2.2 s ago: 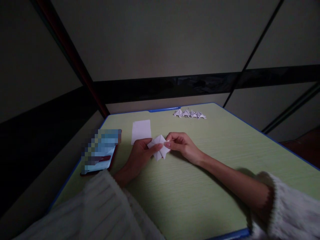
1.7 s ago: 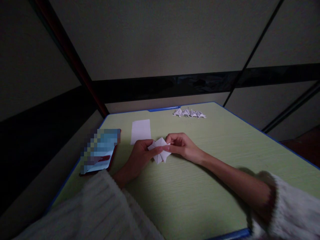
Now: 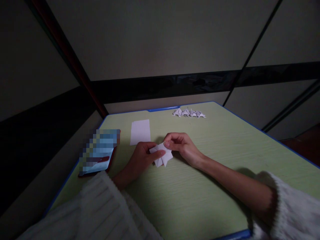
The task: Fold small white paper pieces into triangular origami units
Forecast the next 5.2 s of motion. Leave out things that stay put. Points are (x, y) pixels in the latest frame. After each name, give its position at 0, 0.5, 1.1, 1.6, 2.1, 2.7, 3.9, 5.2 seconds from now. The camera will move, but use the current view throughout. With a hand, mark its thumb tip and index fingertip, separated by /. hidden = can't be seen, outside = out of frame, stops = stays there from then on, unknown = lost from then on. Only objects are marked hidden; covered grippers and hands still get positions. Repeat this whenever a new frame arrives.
folded white origami paper: (162, 154) (158, 148) (158, 145) (159, 140) (160, 136) (161, 135) (156, 134) (162, 147)
left hand: (167, 152)/(162, 156) (162, 145)/(160, 150) (162, 143)/(160, 148) (158, 140)/(160, 143) (157, 140)/(158, 145) (153, 137)/(156, 144) (152, 138)/(152, 144) (153, 153)/(163, 155)
right hand: (164, 143)/(167, 147) (165, 136)/(167, 142) (159, 150)/(164, 151) (160, 144)/(163, 146) (162, 140)/(166, 141) (164, 138)/(167, 139) (168, 140)/(169, 134) (165, 150)/(166, 155)

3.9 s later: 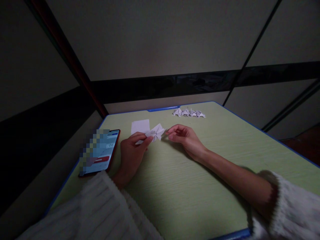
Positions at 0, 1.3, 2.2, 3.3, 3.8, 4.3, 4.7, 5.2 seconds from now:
folded white origami paper: (157, 133) (162, 146) (163, 145) (164, 145) stops
left hand: (152, 138)/(153, 143) (153, 153)/(164, 154) (151, 151)/(163, 149) (151, 156)/(165, 154) (152, 156)/(165, 155) (154, 158)/(167, 154) (154, 158)/(166, 154) (151, 157)/(165, 153)
right hand: (168, 139)/(169, 133) (165, 149)/(167, 154) (165, 147)/(166, 150) (167, 147)/(169, 147) (166, 151)/(170, 148) stops

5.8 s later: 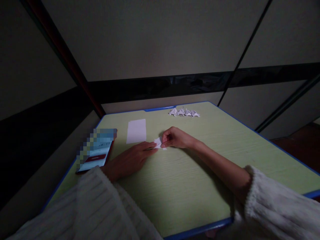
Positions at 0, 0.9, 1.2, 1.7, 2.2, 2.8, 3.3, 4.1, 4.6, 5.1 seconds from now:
left hand: (146, 154)/(158, 151) (148, 153)/(160, 149) (149, 153)/(163, 148) (149, 154)/(162, 148) (146, 153)/(159, 148) (150, 143)/(154, 141) (150, 146)/(149, 145) (149, 146)/(150, 148) (152, 147)/(156, 148) (150, 147)/(156, 146)
right hand: (161, 148)/(164, 145) (162, 143)/(163, 144) (164, 142)/(162, 144) (163, 141)/(163, 143) (169, 146)/(162, 144) (164, 156)/(157, 149) (162, 161)/(154, 151) stops

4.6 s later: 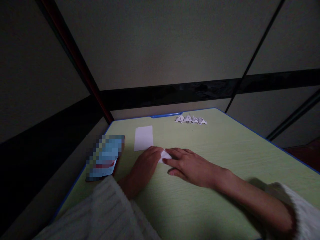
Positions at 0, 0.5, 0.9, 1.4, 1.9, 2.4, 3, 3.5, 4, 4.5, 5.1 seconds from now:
folded white origami paper: (164, 156) (165, 157) (164, 156) (163, 158) (164, 157) (164, 156) (165, 158) (166, 149) stops
left hand: (160, 156)/(164, 157) (158, 157)/(163, 155) (158, 156)/(164, 155) (157, 158)/(160, 160) (158, 162)/(161, 165) (156, 164)/(163, 163) (157, 168)/(162, 167) (160, 160)/(168, 156) (157, 163)/(167, 156) (157, 164)/(169, 156) (167, 169)/(174, 153)
right hand: (170, 174)/(163, 163) (170, 173)/(163, 162) (170, 173)/(163, 163) (170, 173)/(163, 162) (170, 172)/(163, 162) (171, 172)/(163, 162) (171, 173)/(163, 163) (171, 164)/(166, 155) (173, 164)/(166, 154) (173, 157)/(168, 141) (174, 149)/(177, 146)

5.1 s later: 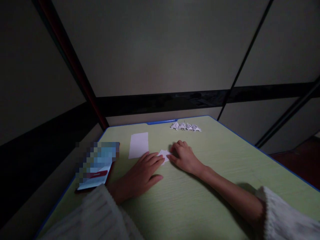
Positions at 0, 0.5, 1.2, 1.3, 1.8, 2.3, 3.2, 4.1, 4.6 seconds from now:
left hand: (162, 178)/(169, 161) (164, 175)/(171, 160) (160, 173)/(169, 161) (160, 173)/(168, 160) (157, 171)/(167, 160) (158, 170)/(167, 160) (160, 171)/(167, 160) (163, 173)/(169, 159) (163, 172)/(169, 160)
right hand: (169, 156)/(172, 153) (169, 154)/(168, 155) (168, 156)/(168, 161) (168, 156)/(168, 161) (168, 157)/(167, 161) (168, 157)/(170, 161) (172, 162)/(173, 164) (168, 167)/(165, 156) (166, 167)/(164, 153)

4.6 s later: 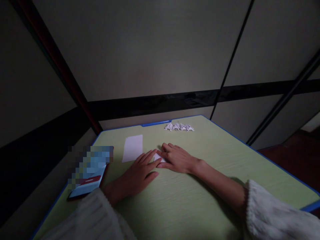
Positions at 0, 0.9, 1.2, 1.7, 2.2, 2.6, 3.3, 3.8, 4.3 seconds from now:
folded white origami paper: (159, 159) (159, 156) (158, 156) (156, 159) (155, 150) (153, 153) (153, 152) (152, 154) (152, 162)
left hand: (156, 173)/(163, 161) (156, 174)/(162, 160) (152, 163)/(155, 152) (153, 163)/(152, 163) (156, 159)/(155, 159) (157, 161)/(156, 163) (153, 157)/(151, 168) (149, 151)/(148, 158) (149, 155)/(152, 147)
right hand: (158, 168)/(157, 155) (167, 152)/(167, 157) (164, 153)/(165, 156) (161, 159)/(163, 158) (156, 154)/(161, 152) (154, 155)/(158, 159) (153, 158)/(160, 162) (153, 156)/(158, 163) (153, 163)/(161, 169)

